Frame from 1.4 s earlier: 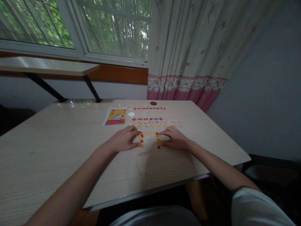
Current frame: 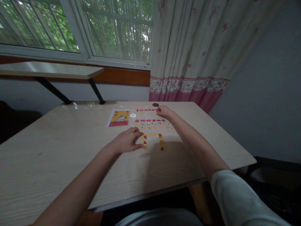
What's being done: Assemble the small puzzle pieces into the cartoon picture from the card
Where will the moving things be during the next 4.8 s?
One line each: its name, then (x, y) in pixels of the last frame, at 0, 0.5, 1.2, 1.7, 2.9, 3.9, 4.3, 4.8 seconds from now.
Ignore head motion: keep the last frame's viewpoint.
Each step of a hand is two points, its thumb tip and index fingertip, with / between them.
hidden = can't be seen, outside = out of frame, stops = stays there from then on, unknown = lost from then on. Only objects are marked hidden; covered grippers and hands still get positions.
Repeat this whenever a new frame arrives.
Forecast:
yellow puzzle piece: (158, 114) (157, 114) (153, 133) (152, 134) (145, 152) (145, 152) (145, 151) (145, 149)
left hand: (143, 145)/(144, 136) (144, 145)/(144, 135) (151, 137)/(150, 138) (149, 136)/(149, 139) (143, 150)/(143, 135) (144, 148)/(145, 136) (144, 148)/(144, 136) (144, 145)/(144, 134)
right hand: (158, 114)/(157, 113) (157, 114)/(156, 112) (153, 133)/(153, 132) (153, 135)/(153, 134) (149, 152)/(149, 152) (164, 142)/(161, 134) (163, 143)/(160, 135) (163, 140)/(160, 134)

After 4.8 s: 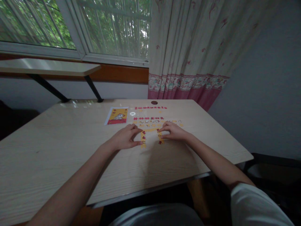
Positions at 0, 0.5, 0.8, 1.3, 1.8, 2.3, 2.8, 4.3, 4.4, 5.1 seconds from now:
yellow puzzle piece: (162, 112) (162, 112) (162, 112) (161, 112) (162, 112) (161, 116) (156, 131) (162, 136) (162, 137) (162, 146)
left hand: (143, 143)/(143, 131) (143, 143)/(143, 131) (141, 140)/(141, 130) (140, 139)/(141, 130) (140, 138)/(140, 130) (141, 136)/(142, 130) (153, 137)/(154, 138) (141, 137)/(142, 131) stops
right hand: (161, 138)/(158, 132) (161, 139)/(158, 133) (163, 124)/(162, 122) (160, 113)/(161, 112) (161, 115)/(161, 113) (161, 116)/(160, 115) (157, 132)/(154, 129) (162, 139)/(162, 136) (163, 141)/(163, 138) (166, 148)/(164, 144)

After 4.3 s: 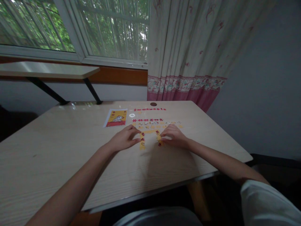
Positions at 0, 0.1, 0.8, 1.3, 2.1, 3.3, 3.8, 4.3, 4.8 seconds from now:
yellow puzzle piece: (161, 137) (161, 139) (161, 148) stops
right hand: (161, 141)/(161, 138) (163, 143)/(163, 140) (165, 150)/(163, 146) (164, 150)/(162, 148) (163, 146)/(161, 142) (161, 141)/(158, 134) (161, 141)/(158, 135) (153, 124)/(151, 123) (140, 114)/(141, 114)

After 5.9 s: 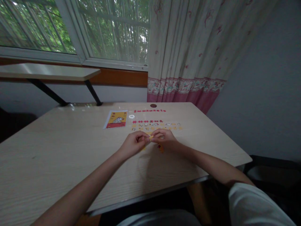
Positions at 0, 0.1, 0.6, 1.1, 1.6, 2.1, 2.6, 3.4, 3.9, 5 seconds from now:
yellow puzzle piece: (151, 137) (150, 138) (148, 139) (147, 145) (143, 153) stops
left hand: (150, 140)/(149, 140) (149, 140)/(149, 141) (145, 139)/(146, 141) (140, 138)/(142, 135) (140, 146)/(142, 137) (141, 146)/(142, 137) (142, 147)/(143, 136) (142, 146)/(142, 133) (140, 141)/(140, 132) (139, 139)/(139, 133)
right hand: (151, 140)/(151, 137) (150, 140)/(150, 137) (151, 143)/(150, 138) (149, 148)/(150, 145) (146, 155)/(146, 151) (146, 155)/(143, 154) (159, 141)/(156, 133) (162, 126)/(160, 122) (164, 113)/(162, 112) (140, 115)/(139, 115)

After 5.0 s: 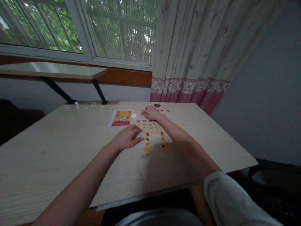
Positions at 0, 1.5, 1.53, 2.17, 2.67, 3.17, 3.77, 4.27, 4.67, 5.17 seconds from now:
red puzzle piece: (142, 114) (162, 131) (162, 133) (159, 141) (159, 138) (162, 142) (166, 153) stops
left hand: (143, 138)/(143, 132) (149, 136)/(151, 138) (150, 137)/(152, 139) (155, 143)/(157, 144) (155, 137)/(155, 139) (154, 139)/(156, 139) (154, 157)/(163, 156) (155, 157)/(164, 156) (148, 144)/(153, 139) (145, 144)/(145, 136)
right hand: (143, 114)/(143, 114) (162, 133)/(160, 130) (163, 135)/(161, 131) (161, 144)/(160, 140) (163, 142)/(162, 136) (166, 144)/(165, 142) (169, 155)/(168, 152) (170, 155)/(169, 155) (167, 147)/(164, 141) (166, 149)/(162, 137)

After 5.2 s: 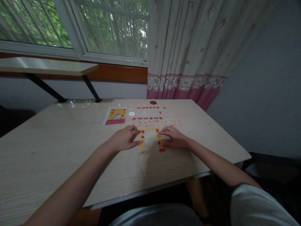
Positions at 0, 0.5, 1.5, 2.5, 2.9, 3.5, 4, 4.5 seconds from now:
red puzzle piece: (160, 112) (160, 112) (151, 126) (155, 137) (154, 148) (156, 150) (154, 148) (150, 148)
left hand: (141, 142)/(141, 134) (141, 141)/(141, 133) (144, 134)/(145, 134) (143, 133)/(145, 135) (134, 144)/(137, 144) (138, 148)/(141, 148) (140, 149)/(142, 151) (143, 150)/(145, 152)
right hand: (163, 146)/(158, 135) (163, 125)/(160, 122) (153, 126)/(154, 126) (155, 138)/(155, 139) (155, 149)/(154, 146) (157, 154)/(157, 152) (156, 150)/(154, 150) (152, 149)/(151, 150)

